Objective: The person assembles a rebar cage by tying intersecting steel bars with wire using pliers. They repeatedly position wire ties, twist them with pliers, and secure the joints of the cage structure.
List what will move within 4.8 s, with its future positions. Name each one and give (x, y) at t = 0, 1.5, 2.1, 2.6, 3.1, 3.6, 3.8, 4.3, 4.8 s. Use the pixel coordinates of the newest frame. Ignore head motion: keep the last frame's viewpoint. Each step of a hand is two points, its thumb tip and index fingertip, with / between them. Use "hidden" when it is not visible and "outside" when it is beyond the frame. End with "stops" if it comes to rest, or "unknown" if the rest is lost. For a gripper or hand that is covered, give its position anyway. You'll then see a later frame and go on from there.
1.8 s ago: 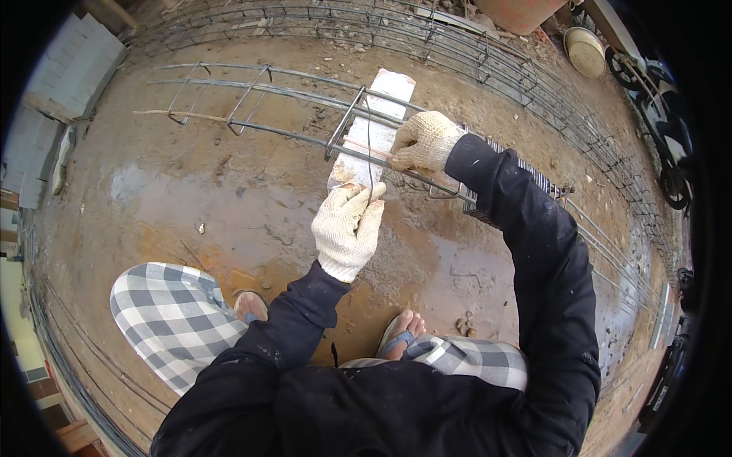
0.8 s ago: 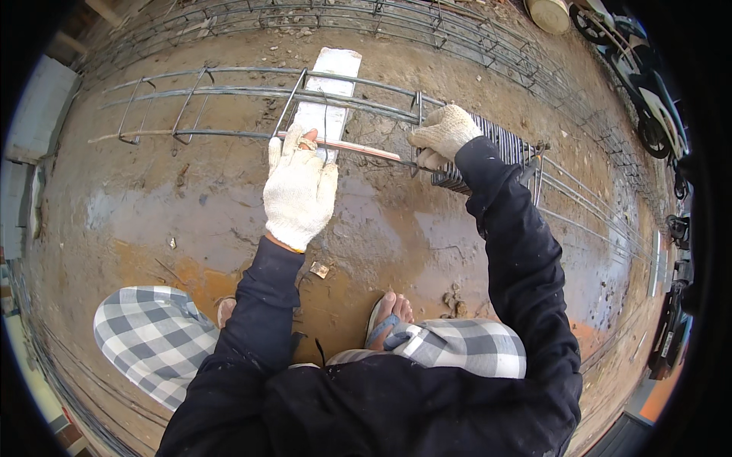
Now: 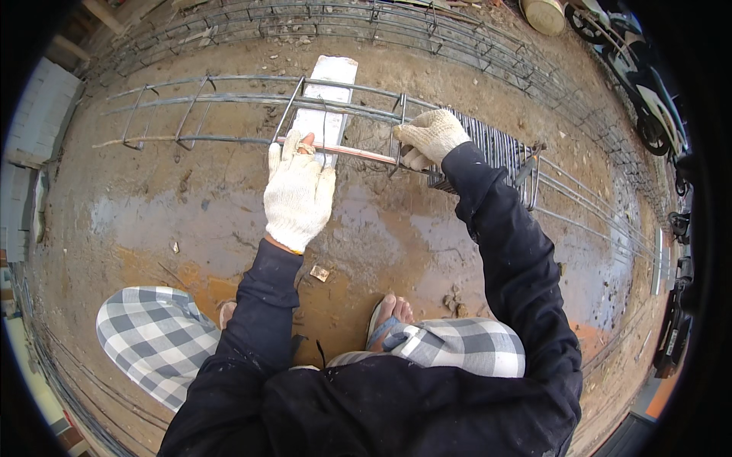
pink spacer stick: (339, 150) (505, 154) stops
thin tie wire: (325, 130) (376, 207) (379, 158) (384, 151) (392, 152) (393, 172) (386, 178) (408, 183) (398, 168)
left hand: (327, 174)/(318, 167) (375, 233)/(378, 215) (369, 190)/(367, 177) (382, 177)/(382, 168) (397, 171)/(400, 177) (392, 175)/(392, 173) (391, 175)/(389, 174) (394, 169)/(393, 177) (393, 167)/(384, 180)
right hand: (398, 128)/(403, 132) (380, 182)/(378, 171) (408, 145)/(401, 129) (392, 130)/(390, 127) (399, 123)/(397, 121) (413, 208)/(401, 194) (425, 215)/(411, 202) (428, 188)/(422, 172) (409, 171)/(413, 169)

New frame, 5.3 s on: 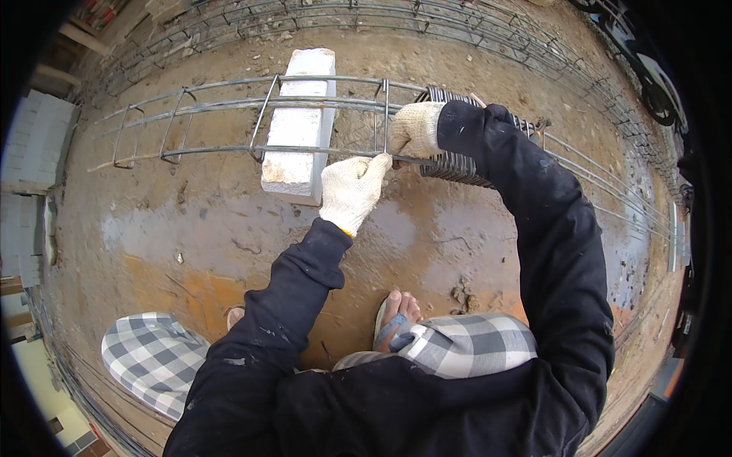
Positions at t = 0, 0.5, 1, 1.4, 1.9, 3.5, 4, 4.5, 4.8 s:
pink spacer stick: (509, 131) (509, 131) (509, 131) (509, 131) (509, 131) (509, 131) (509, 131) (510, 97) (495, 99)
pliers with orange and black handles: (538, 127) (538, 127) (538, 127) (538, 127) (538, 127) (538, 127) (534, 137) (553, 105) (556, 101)
thin tie wire: (391, 160) (396, 160) (388, 164) (378, 167) (365, 193) hidden hidden hidden hidden
left hand: (384, 159)/(377, 172) (387, 160)/(387, 177) (379, 161)/(383, 170) (373, 167)/(370, 180) (368, 172)/(387, 172) (392, 152)/(359, 166) (372, 187)/(357, 188) (386, 219)/(373, 217) (493, 149)/(516, 125)
right hand: (405, 158)/(400, 158) (402, 152)/(399, 145) (391, 165)/(400, 164) (384, 182)/(390, 174) (376, 155)/(392, 176) (317, 215)/(304, 198) (545, 133)/(558, 145) (541, 116)/(565, 114) (538, 118)/(568, 114)

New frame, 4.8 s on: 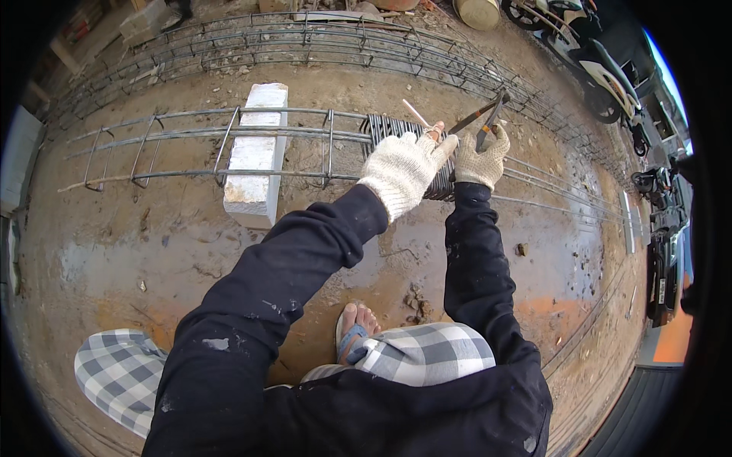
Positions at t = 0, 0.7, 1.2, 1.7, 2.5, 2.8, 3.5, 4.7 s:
pink spacer stick: (423, 120) (413, 150) stops
pliers with orange and black handles: (485, 115) (561, 110) (388, 195) (387, 191) (391, 195) (393, 196) (406, 202) (395, 196)
thin tie wire: hidden hidden (318, 226) (321, 226) (337, 260) (328, 265) (343, 296) hidden
left hand: (425, 163)/(444, 141) (419, 191)/(418, 172) (373, 223)/(408, 226) (336, 193)/(372, 180) (353, 186)/(380, 175) (355, 184)/(378, 172) (379, 170)/(384, 167) (376, 162)/(400, 175)
right hand: (469, 133)/(497, 125) (584, 194)/(595, 167) (428, 203)/(429, 191) (409, 192)/(417, 190) (395, 218)/(406, 194) (423, 228)/(420, 195) (394, 260)/(395, 251) (413, 251)/(422, 246)

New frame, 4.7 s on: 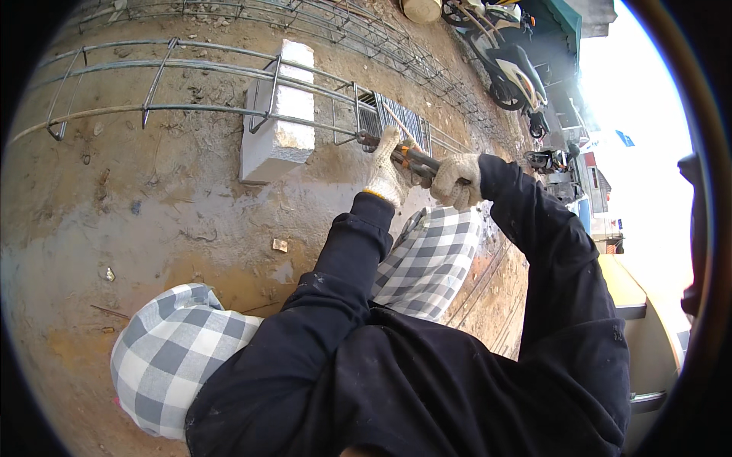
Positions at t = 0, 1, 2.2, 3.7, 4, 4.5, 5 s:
pliers with orange and black handles: (403, 154) (413, 154) (484, 143) (434, 144) stops
bunch of steel stirrups: (396, 122) (396, 122) (396, 122) (356, 131) stops
left hand: (394, 129)/(406, 141) (421, 140)/(437, 142) (433, 181)/(428, 179) (353, 130)/(333, 127) (363, 130)/(344, 124) (367, 127)/(353, 121) (361, 130)/(348, 127)
right hand: (432, 189)/(435, 187) (432, 177)/(445, 183) (510, 166)/(513, 176) (448, 160)/(452, 161) stops

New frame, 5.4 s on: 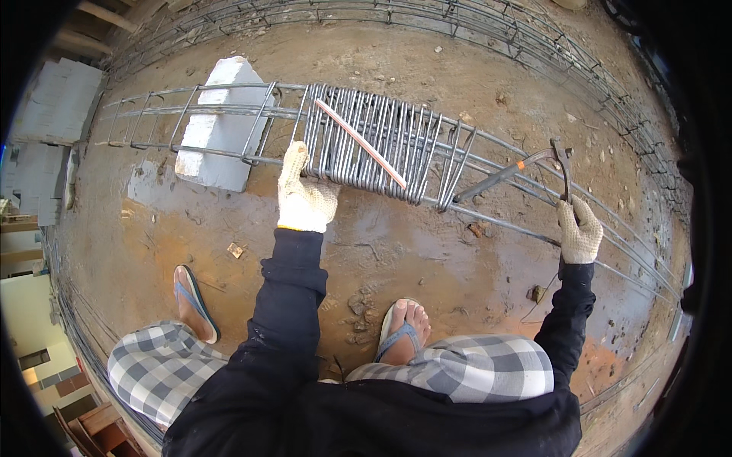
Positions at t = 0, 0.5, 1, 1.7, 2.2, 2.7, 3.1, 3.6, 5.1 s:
pink spacer stick: (361, 143) (361, 143) (361, 143) (361, 143) (361, 143) (361, 143) (361, 143) (361, 143) (301, 166)
pliers with orange and black handles: (543, 167) (560, 175) (486, 156) (267, 167) (256, 218) (261, 203) (323, 223) (387, 253) (258, 217)
thin tie wire: (544, 292) (557, 315) (501, 295) (384, 253) (310, 317) (324, 312) hidden hidden (338, 299)
bunch of steel stirrups: (372, 143) (371, 139) (371, 139) (371, 139) (357, 140) (368, 154) (434, 168) (476, 203) (476, 203)
left hand: (296, 151)/(304, 142) (503, 261)/(508, 177) (494, 224)/(481, 207) (330, 205)/(328, 184) (297, 220)/(288, 208) (303, 204)/(301, 195) (377, 234)/(378, 224) (435, 274)/(433, 263) (292, 192)/(289, 189)
right hand: (564, 206)/(566, 199) (567, 224)/(578, 202) (519, 166)/(523, 138) (391, 287)/(402, 262) (296, 76)/(317, 70) (287, 104)/(317, 95) (362, 107)/(378, 102) (475, 123)/(495, 110) (287, 166)/(300, 158)

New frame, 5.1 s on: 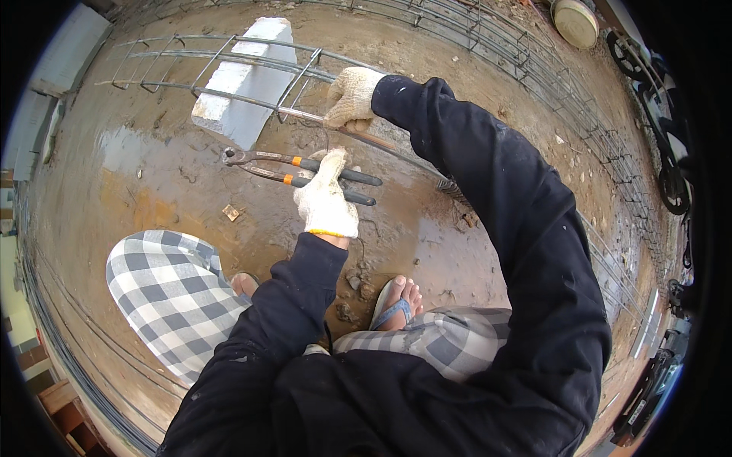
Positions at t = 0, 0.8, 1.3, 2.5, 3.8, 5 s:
pink spacer stick: (340, 129) (335, 128) (333, 127) (333, 127) (330, 128) (356, 129)
pliers with orange and black handles: (288, 169) (287, 139) (285, 137) (283, 138) (286, 138) (522, 173)
thin tie wire: (357, 258) (353, 223) (345, 233) (344, 233) (343, 231) (475, 237)
rectangular steel stirrup: hidden hidden (446, 160) (436, 158) (395, 130) (413, 118)
left hand: (330, 149)/(324, 148) (332, 129)/(327, 130) (329, 127)/(324, 126) (326, 126)/(328, 129) (329, 127)/(329, 129) (481, 188)/(485, 181)
right hand: (328, 125)/(339, 121) (333, 128)/(344, 120) (460, 153)/(444, 148) (446, 153)/(437, 150) (400, 136)/(392, 127) (543, 209)/(541, 207)

